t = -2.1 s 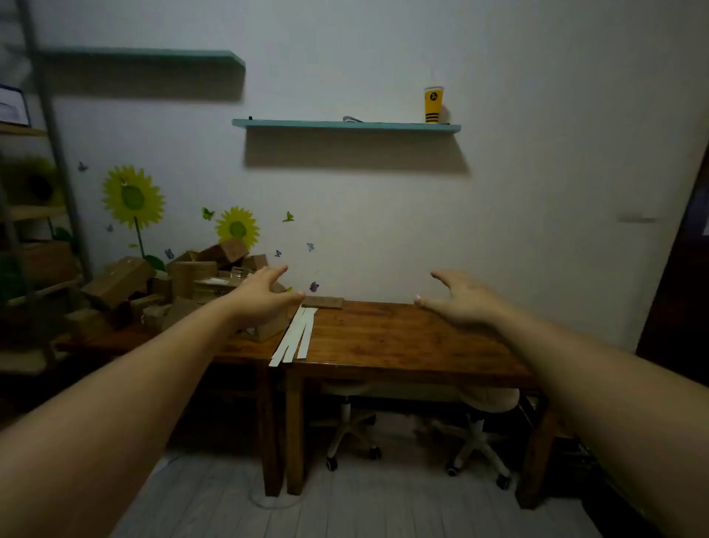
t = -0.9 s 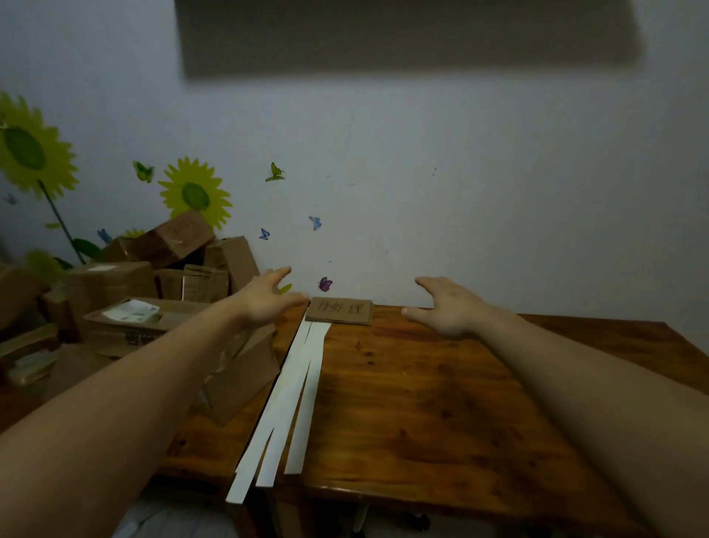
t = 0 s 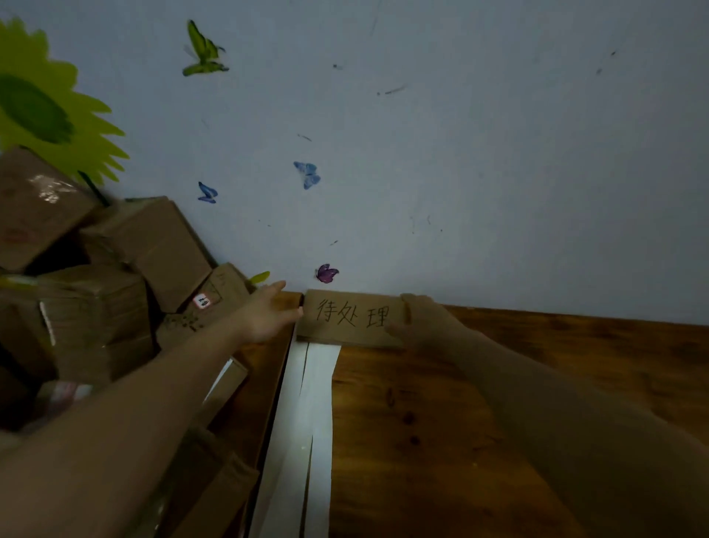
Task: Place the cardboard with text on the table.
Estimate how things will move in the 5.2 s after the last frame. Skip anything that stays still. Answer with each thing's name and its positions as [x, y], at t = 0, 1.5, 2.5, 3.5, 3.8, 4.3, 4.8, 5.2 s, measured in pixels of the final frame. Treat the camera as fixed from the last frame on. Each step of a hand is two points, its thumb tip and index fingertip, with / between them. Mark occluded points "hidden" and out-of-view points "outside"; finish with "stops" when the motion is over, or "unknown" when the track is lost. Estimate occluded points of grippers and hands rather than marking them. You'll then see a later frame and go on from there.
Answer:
cardboard sign reading 待处理: [352, 318] [348, 264] [394, 324] [408, 333] stops
cardboard sign reading 处理中: hidden hidden [287, 269] [410, 282] [519, 288] [556, 339] [542, 338] [532, 340]
cardboard sign reading 已完成: hidden hidden hidden hidden [416, 264] [457, 278] [472, 287] [526, 295]
left hand: [303, 308]/[283, 280] [282, 267]/[285, 262] [236, 270]/[241, 262] [329, 288]/[331, 277] [377, 270]/[374, 260] [432, 288]/[422, 275] [449, 289]/[443, 279] [493, 297]/[485, 287]
right hand: [383, 323]/[398, 299] [397, 278]/[406, 263] [400, 356]/[403, 332] [492, 305]/[497, 291] [614, 311]/[617, 284] [622, 345]/[621, 334] [570, 376]/[564, 348] [598, 313]/[585, 309]

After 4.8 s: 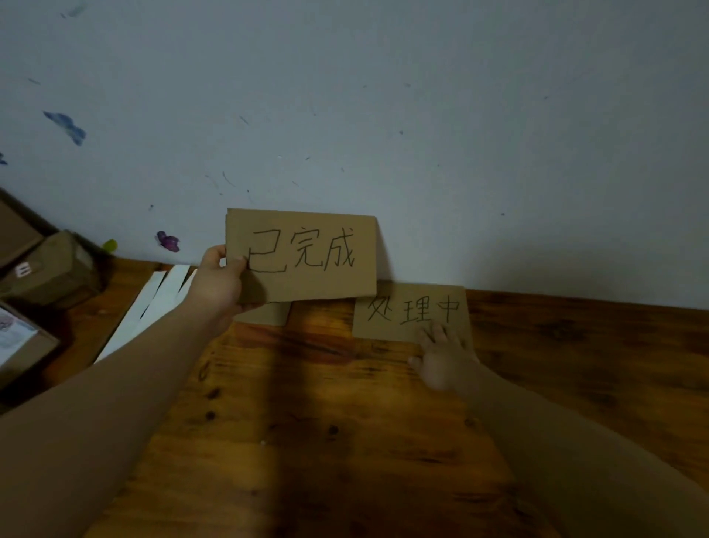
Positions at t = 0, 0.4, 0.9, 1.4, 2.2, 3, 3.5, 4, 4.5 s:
cardboard sign reading 已完成: [301, 255] [327, 264] [510, 298] [604, 336] [580, 329] [580, 329] [580, 329] [566, 325] [564, 320]
cardboard sign reading 异常: hidden hidden [319, 247] [460, 254] [522, 286] outside outside outside outside
left hand: [241, 257]/[238, 246] [254, 266]/[255, 254] [230, 259]/[230, 236] [403, 270]/[393, 253] [476, 290]/[469, 275] outside outside/[704, 356] [666, 370]/[623, 333] [678, 349]/[615, 311]
right hand: [409, 355]/[419, 323] [379, 286]/[388, 280] [604, 350]/[607, 321] [693, 369]/[707, 345] [623, 321]/[615, 307] outside outside outside outside

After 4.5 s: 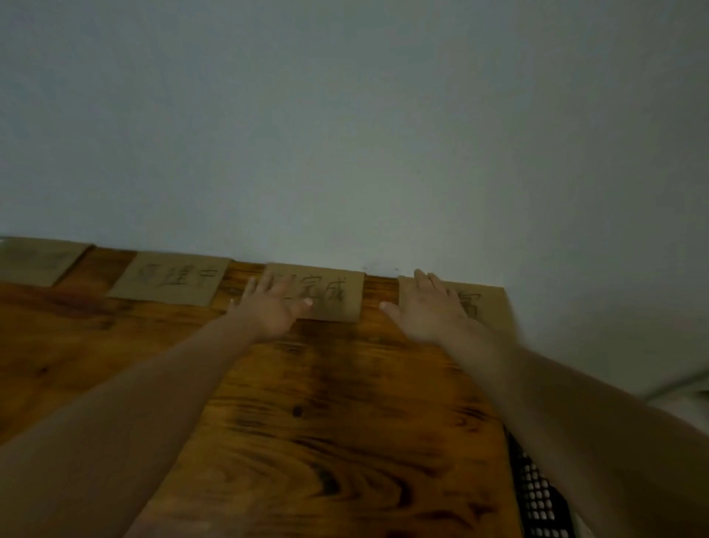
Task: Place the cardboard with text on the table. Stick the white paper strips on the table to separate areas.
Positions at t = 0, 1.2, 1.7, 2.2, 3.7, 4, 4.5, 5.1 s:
left hand: [309, 297]/[287, 268] outside outside outside outside outside outside [12, 373]/[53, 331]
right hand: [380, 300]/[402, 272] outside outside outside outside outside outside outside

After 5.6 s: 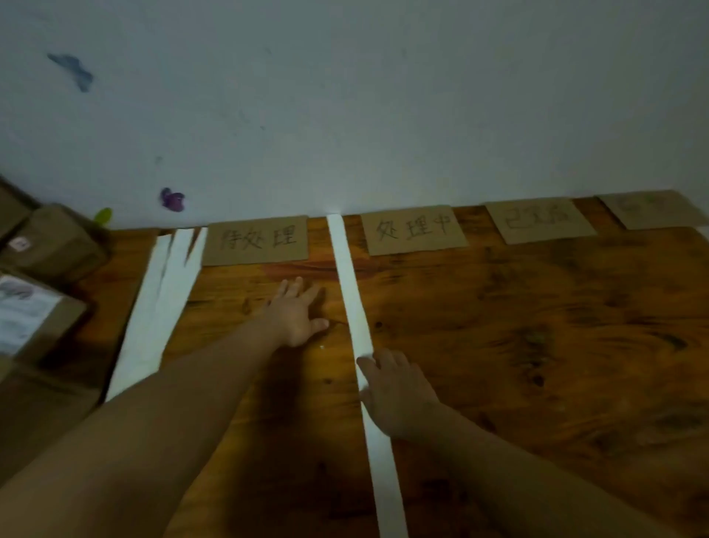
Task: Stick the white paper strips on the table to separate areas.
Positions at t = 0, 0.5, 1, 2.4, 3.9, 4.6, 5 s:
white paper strip: [361, 349] [353, 365] stops
white paper strip: [92, 450] [92, 450] [92, 453] outside [430, 311] [543, 312] [539, 328]
left hand: [329, 318]/[317, 278] [133, 448]/[117, 393] [88, 537]/[111, 470] [210, 470]/[214, 464] [376, 207]/[372, 190] [513, 276]/[494, 234] [514, 319]/[502, 284]
right hand: [356, 385]/[355, 352] [202, 454]/[223, 412] outside/[143, 492] outside [446, 349]/[439, 345] [550, 340]/[538, 321] [552, 367]/[538, 343]

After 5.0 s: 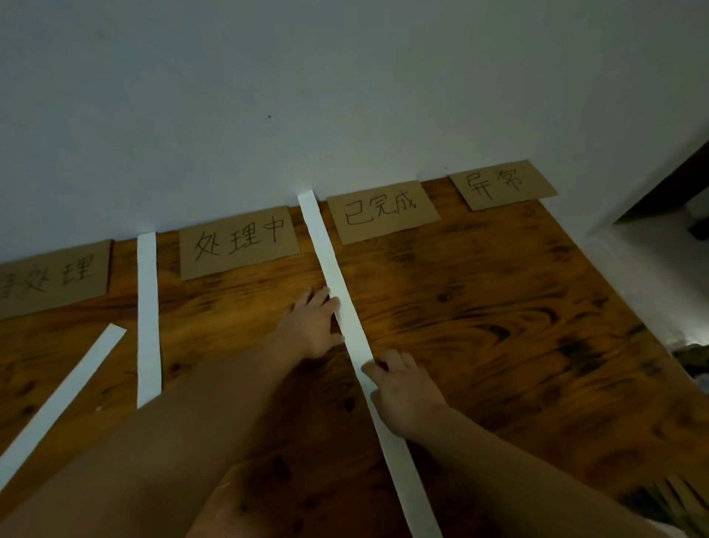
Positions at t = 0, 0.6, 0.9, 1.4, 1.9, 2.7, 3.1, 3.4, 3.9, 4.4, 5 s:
white paper strip: [357, 344] [362, 362] stops
white paper strip: [58, 405] [58, 405] [67, 448] [21, 520] outside outside [612, 365] [656, 280] [575, 327] [567, 314] hidden
left hand: [344, 332]/[337, 292] [133, 383]/[112, 337] outside outside outside [407, 304]/[411, 283] [488, 186]/[482, 159] [511, 170]/[524, 143] [511, 280]/[488, 260] [514, 294]/[494, 263] [502, 259]/[465, 223]
right hand: [368, 386]/[360, 358] [205, 401]/[204, 363] outside outside outside [479, 495]/[486, 532] [549, 341]/[535, 332] [576, 299]/[590, 308] [572, 349]/[548, 316] [562, 365]/[540, 331] [568, 302]/[547, 270]

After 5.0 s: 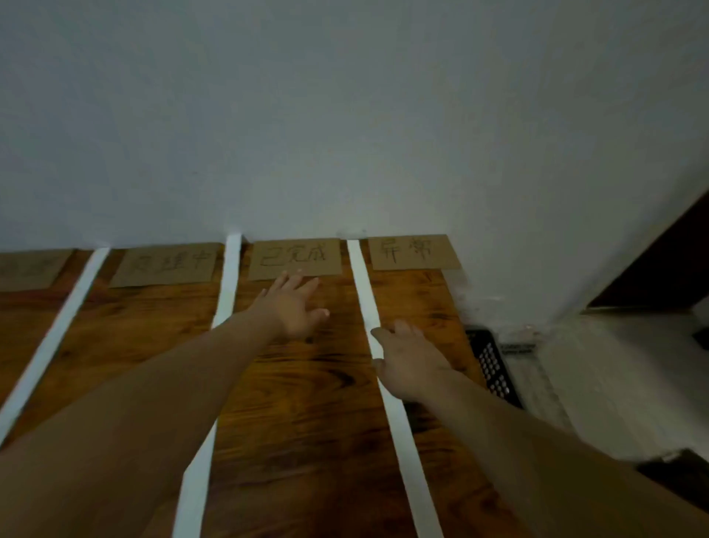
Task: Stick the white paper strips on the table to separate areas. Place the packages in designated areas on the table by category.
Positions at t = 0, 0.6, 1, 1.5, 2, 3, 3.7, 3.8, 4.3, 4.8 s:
long taped cardboard package with white label: outside outside outside outside outside outside outside outside [163, 261] [434, 284]
left hand: [328, 308]/[314, 274] outside outside unknown
right hand: [369, 355]/[370, 325] outside/[13, 329] outside outside outside outside outside outside [173, 349]/[261, 286] [533, 338]/[619, 287]

